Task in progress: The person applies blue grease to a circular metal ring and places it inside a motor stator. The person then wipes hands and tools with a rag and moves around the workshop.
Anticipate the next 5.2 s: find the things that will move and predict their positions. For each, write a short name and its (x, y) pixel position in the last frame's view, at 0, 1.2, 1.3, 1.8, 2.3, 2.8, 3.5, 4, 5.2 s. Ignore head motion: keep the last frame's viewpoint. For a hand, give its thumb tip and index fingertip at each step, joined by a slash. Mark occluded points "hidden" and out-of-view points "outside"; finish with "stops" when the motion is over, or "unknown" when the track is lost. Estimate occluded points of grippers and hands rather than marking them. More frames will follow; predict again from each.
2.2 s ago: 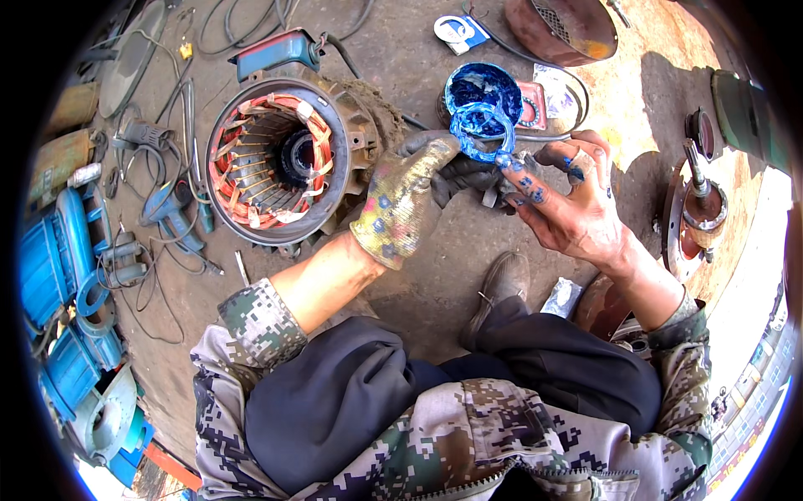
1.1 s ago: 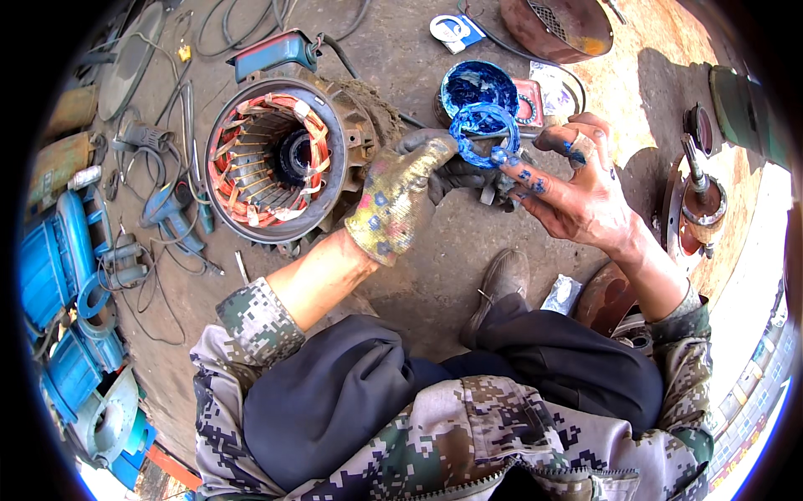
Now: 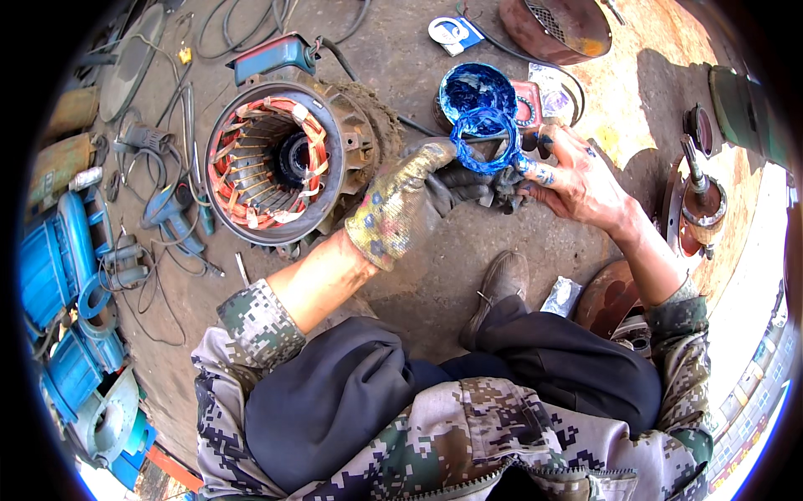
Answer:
grease-coated metal bearing ring: (486, 140) (474, 124) (474, 124) (479, 134) (473, 128) (373, 172) hidden hidden (296, 159)
left hand: (442, 147)/(475, 148) (436, 141)/(451, 133) (438, 142)/(451, 135) (445, 146)/(454, 145) (440, 143)/(460, 143) (323, 187)/(329, 168) (282, 156)/(279, 155) (301, 152)/(308, 150) (134, 200)/(142, 170)
right hand: (531, 192)/(511, 170) (525, 188)/(500, 151) (524, 189)/(499, 154) (547, 184)/(508, 158) (539, 165)/(517, 150) (557, 172)/(533, 136) (547, 179)/(524, 143) (546, 182)/(527, 149) (545, 134)/(542, 99)

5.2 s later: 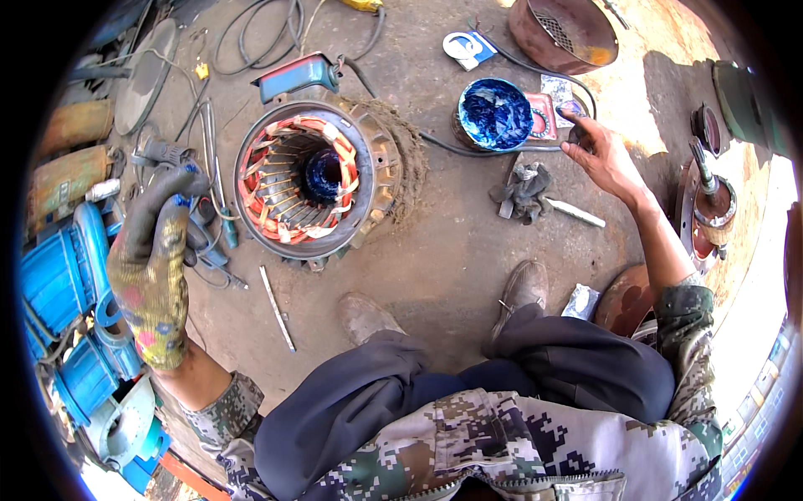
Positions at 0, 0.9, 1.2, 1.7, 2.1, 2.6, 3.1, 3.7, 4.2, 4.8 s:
ball bearing cage ring: (534, 121) (545, 133) (559, 136) (523, 163) (486, 167) (481, 185) stops
left hand: (175, 204)/(182, 175) (479, 300)/(490, 280) (487, 258)/(487, 246) (474, 207)/(476, 206) (471, 190)/(479, 189) (458, 198)/(469, 194) (467, 209)/(465, 210) (465, 205)/(465, 207) (460, 202)/(464, 203) (456, 198)/(462, 200)
right hand: (567, 149)/(562, 114) (543, 146)/(540, 97) (567, 134)/(568, 100) (540, 146)/(529, 106) (508, 175)/(518, 99) (506, 220)/(499, 177) (521, 162)/(513, 116) (522, 178)/(519, 135) (528, 224)/(508, 177) (531, 249)/(505, 197)

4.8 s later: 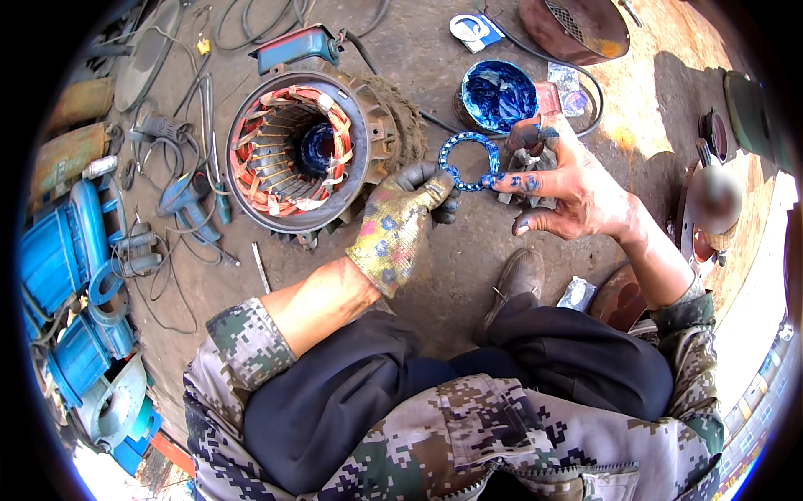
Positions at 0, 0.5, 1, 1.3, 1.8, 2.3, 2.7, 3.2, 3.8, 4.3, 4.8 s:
ball bearing cage ring: (469, 162) (472, 162) (473, 158) (465, 113) (482, 101) (494, 91) (507, 98) (511, 100) (499, 89) (499, 87) (511, 95)
left hand: (446, 178)/(452, 180) (449, 180)/(455, 180) (458, 170)/(459, 175) (454, 131)/(455, 129) (469, 114)/(470, 116) (481, 106)/(485, 110) (495, 112)/(495, 115) (502, 115)/(500, 115) (489, 103)/(487, 103) (492, 101)/(499, 102) (501, 108)/(504, 112)
right hand: (524, 233)/(497, 177) (526, 234)/(505, 169) (531, 146)/(516, 93) (524, 147)/(513, 97) (538, 163)/(527, 110) (546, 144)/(527, 107) (533, 146)/(516, 89) (542, 138)/(528, 87) (534, 158)/(527, 98) (532, 151)/(524, 90) (536, 138)/(519, 91)

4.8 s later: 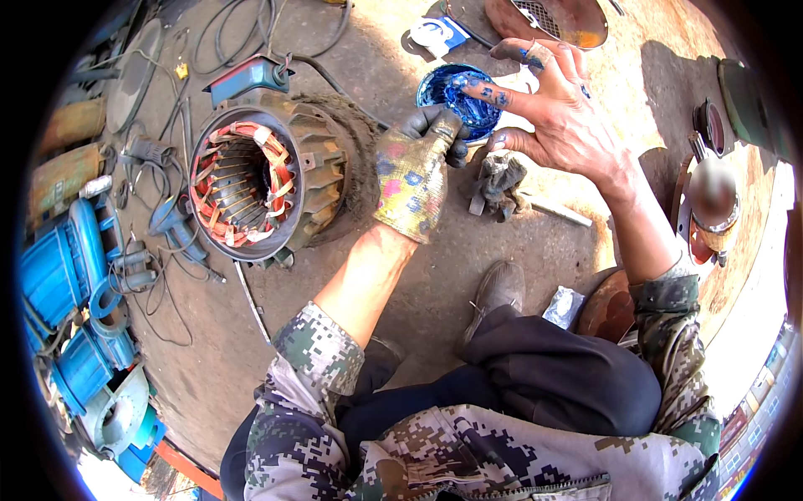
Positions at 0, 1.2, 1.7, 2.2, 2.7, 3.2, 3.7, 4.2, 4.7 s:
ball bearing cage ring: (467, 100) (430, 87) (445, 87) (436, 91) (501, 126) (490, 126) (458, 129) (445, 139) (451, 143)
left hand: (455, 116)/(462, 120) (419, 112)/(421, 107) (435, 110)/(441, 109) (422, 112)/(427, 111) (461, 146)/(480, 130) (446, 144)/(471, 126) (425, 148)/(440, 135) (428, 166)/(434, 148) (432, 172)/(440, 156)
right hand: (494, 145)/(471, 95) (503, 152)/(498, 113) (482, 153)/(462, 103) (489, 151)/(478, 100) (583, 115)/(532, 86) (549, 140)/(513, 104) (505, 157)/(490, 114) (498, 157)/(492, 122) (475, 149)/(456, 123)

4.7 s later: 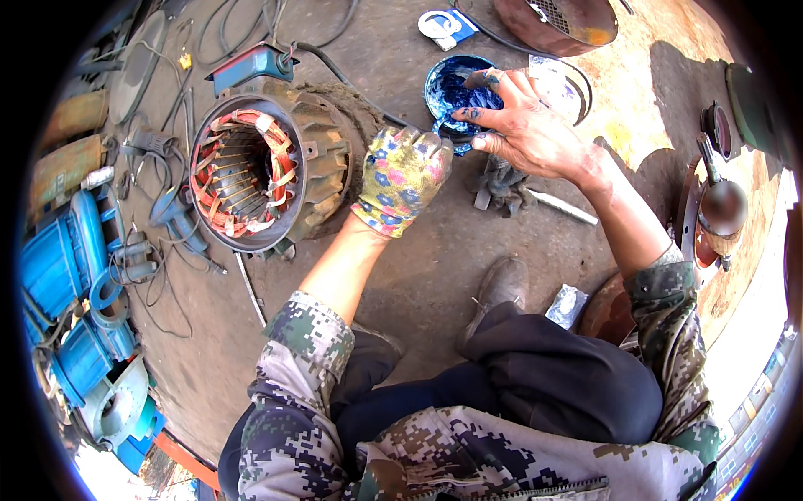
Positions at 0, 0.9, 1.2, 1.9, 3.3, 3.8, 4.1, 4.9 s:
ball bearing cage ring: (458, 135) (459, 133) (459, 133) (459, 129) (462, 123) stops
left hand: (438, 164)/(446, 148) (439, 163)/(446, 154) (441, 165)/(449, 149) (444, 159)/(450, 146) (447, 150)/(450, 141) (448, 148)/(452, 141) stops
right hand: (482, 142)/(463, 115) (486, 130)/(476, 93) (480, 154)/(469, 109) (513, 152)/(504, 108) (507, 171)/(485, 126) (518, 157)/(492, 121) (518, 154)/(507, 114) (502, 175)/(480, 137)

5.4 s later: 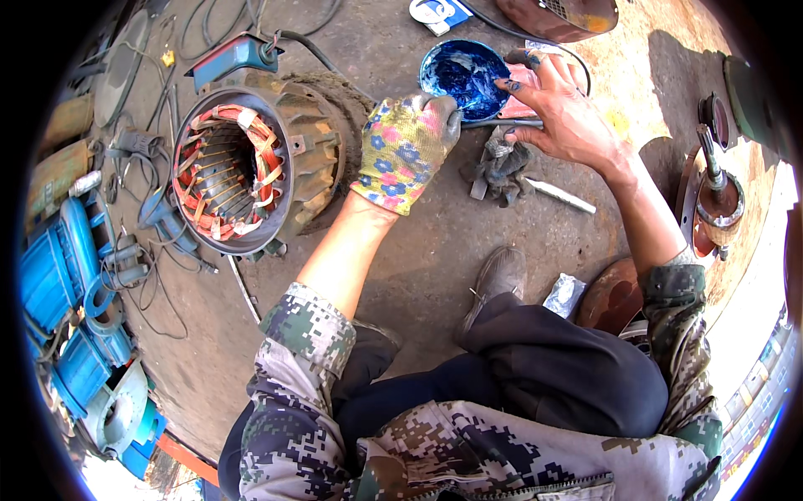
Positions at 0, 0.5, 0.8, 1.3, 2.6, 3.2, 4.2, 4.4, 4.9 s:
ball bearing cage ring: (447, 90) (414, 68) (395, 92) (398, 96) (402, 94) (414, 98) (441, 93) (461, 89) (482, 98)
left hand: (453, 116)/(447, 112) (403, 81)/(415, 95) (412, 88)/(450, 85) (436, 100)/(461, 66) (402, 89)/(424, 94) (429, 86)/(476, 67) (461, 106)/(482, 80) (472, 108)/(484, 86) (442, 102)/(452, 105)
right hand: (514, 130)/(501, 83) (504, 141)/(496, 98) (478, 174)/(460, 94) (472, 202)/(447, 120) (502, 139)/(499, 90) (468, 181)/(450, 96) (484, 169)/(468, 81) (495, 168)/(478, 82) (509, 140)/(502, 99)

